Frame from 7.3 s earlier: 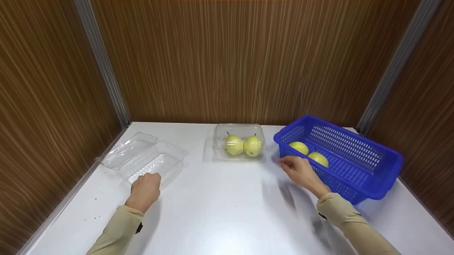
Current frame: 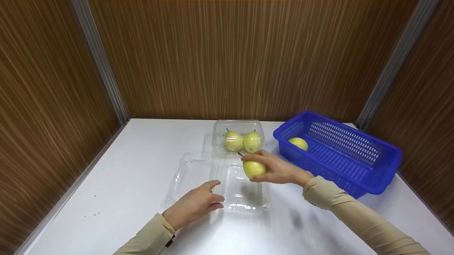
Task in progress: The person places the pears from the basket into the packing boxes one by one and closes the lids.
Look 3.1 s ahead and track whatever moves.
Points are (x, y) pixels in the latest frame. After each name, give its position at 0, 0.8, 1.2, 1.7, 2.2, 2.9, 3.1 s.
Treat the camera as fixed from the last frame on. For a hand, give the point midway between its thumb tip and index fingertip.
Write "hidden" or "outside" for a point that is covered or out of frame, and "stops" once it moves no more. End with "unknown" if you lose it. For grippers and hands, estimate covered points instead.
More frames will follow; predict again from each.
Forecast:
yellow pear: hidden (242, 189) (241, 193) (246, 196) (247, 197) stops

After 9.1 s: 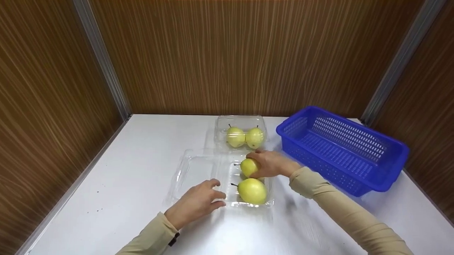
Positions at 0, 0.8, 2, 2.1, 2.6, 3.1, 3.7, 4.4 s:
clear plastic clamshell box: (222, 179) (222, 179) (224, 180) (224, 180) (224, 177) (227, 172) (241, 177) (240, 177)
left hand: (229, 202) (227, 199) (202, 188) (197, 188) (186, 181) (190, 164) (245, 171) (267, 198)
right hand: (252, 167) (268, 163) (273, 175) (273, 174) (272, 175) (271, 174) (269, 171) (272, 153)

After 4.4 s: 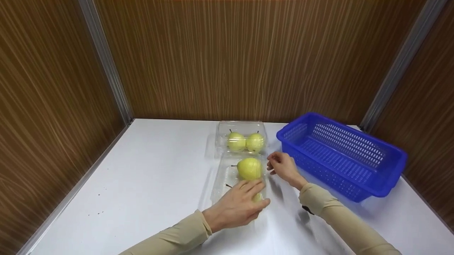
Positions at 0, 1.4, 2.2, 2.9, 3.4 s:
clear plastic clamshell box: (241, 181) (243, 178) (247, 175) (247, 174) hidden
left hand: (268, 202) (245, 189) (224, 172) (222, 172) unknown
right hand: (272, 158) (279, 167) (282, 177) (281, 181) unknown

